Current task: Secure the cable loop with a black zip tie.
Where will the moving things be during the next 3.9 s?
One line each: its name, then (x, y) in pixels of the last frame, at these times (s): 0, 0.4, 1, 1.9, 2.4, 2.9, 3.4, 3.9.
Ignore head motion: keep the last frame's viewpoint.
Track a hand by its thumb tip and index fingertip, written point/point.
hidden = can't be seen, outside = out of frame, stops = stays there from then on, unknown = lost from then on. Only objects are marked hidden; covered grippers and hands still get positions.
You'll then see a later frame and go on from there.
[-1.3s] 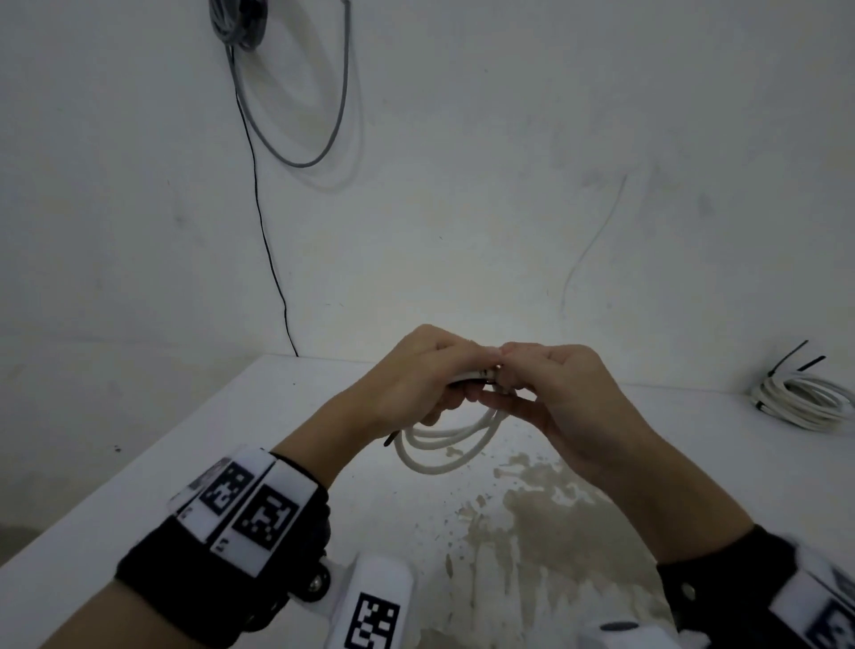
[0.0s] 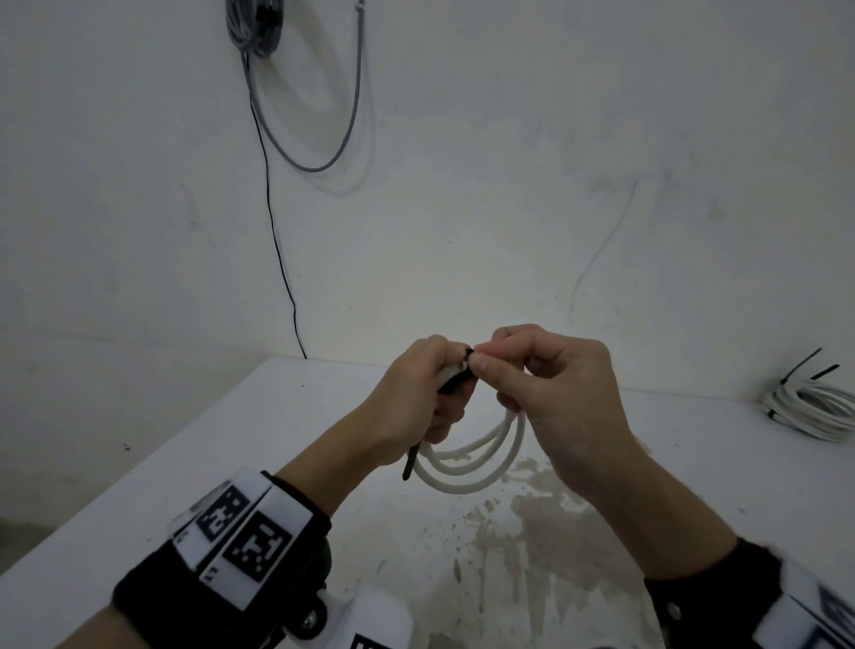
coiled white cable: (466, 434) (469, 384) (459, 403) (470, 414) (480, 403) (500, 384) (511, 426) (494, 404)
black zip tie: (450, 384) (436, 371) (438, 393) (466, 413) (460, 416) (481, 408) (516, 458) (493, 422)
left hand: (462, 351)/(452, 384) (427, 309)/(435, 353) (404, 318)/(416, 362) (410, 341)/(452, 382) (425, 341)/(442, 383) (434, 344)/(459, 375) (472, 329)/(493, 398) (442, 331)/(436, 378)
right hand: (474, 366)/(475, 363) (444, 394)/(462, 412) (450, 397)/(455, 439) (535, 341)/(511, 390) (533, 327)/(489, 368) (560, 302)/(512, 351) (544, 340)/(539, 396) (546, 375)/(513, 386)

